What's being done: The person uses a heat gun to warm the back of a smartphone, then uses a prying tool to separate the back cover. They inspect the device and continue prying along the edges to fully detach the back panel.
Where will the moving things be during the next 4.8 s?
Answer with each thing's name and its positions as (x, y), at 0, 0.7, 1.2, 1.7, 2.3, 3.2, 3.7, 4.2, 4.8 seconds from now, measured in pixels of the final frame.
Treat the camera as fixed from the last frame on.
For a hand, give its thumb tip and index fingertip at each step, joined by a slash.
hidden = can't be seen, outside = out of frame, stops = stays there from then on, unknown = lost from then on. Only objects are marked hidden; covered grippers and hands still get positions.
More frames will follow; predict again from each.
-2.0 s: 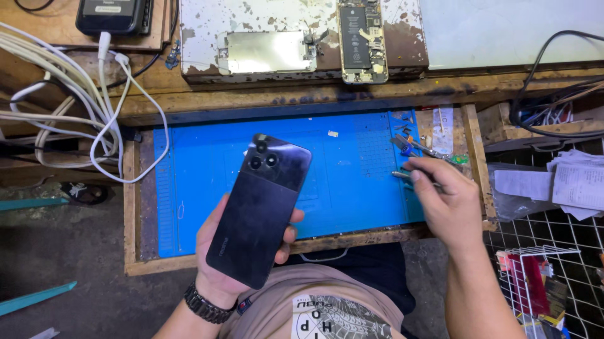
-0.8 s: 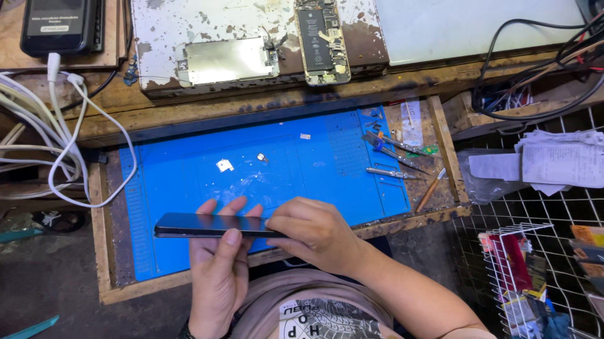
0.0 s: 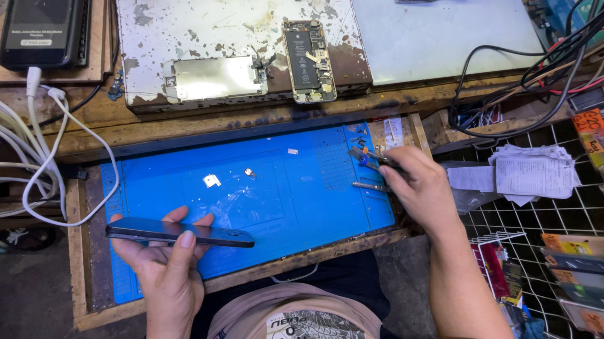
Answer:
right hand: (380, 172)/(385, 156) (373, 127)/(376, 112) (399, 149)/(400, 138) (321, 275)/(326, 242) (328, 271)/(332, 247) (386, 142)/(384, 129) (405, 89)/(404, 79) (391, 107)/(394, 94) (372, 114)/(379, 86)

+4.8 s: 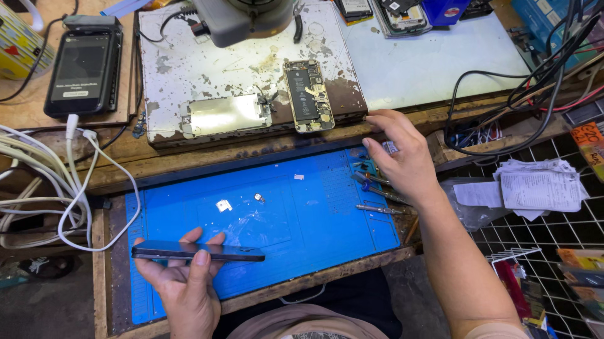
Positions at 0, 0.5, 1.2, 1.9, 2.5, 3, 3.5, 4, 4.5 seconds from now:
black smartphone: (198, 252) (190, 250) (195, 271) (216, 259) (222, 253) stops
small thin metal prying blade: hidden hidden hidden (363, 190) (299, 245) (281, 252) stops
left hand: (205, 252)/(147, 236) (202, 249)/(139, 235) (207, 270)/(147, 256) (229, 258)/(155, 243) (235, 254)/(159, 240) stops
right hand: (365, 142)/(370, 117) (395, 185)/(398, 174) (348, 300)/(354, 280) (366, 199)/(369, 188) (308, 245)/(305, 237) (283, 255)/(284, 252) stops

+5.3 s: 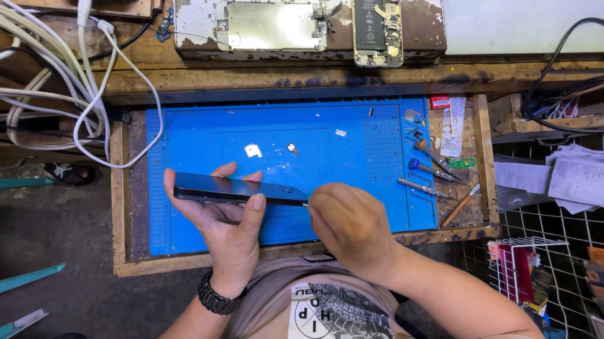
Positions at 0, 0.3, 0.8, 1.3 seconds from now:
small thin metal prying blade: (307, 204) (313, 202) (310, 202) (395, 162)
right hand: (310, 210)/(313, 205) (311, 209)/(316, 205) (309, 207)/(315, 210) (395, 175)/(394, 164)

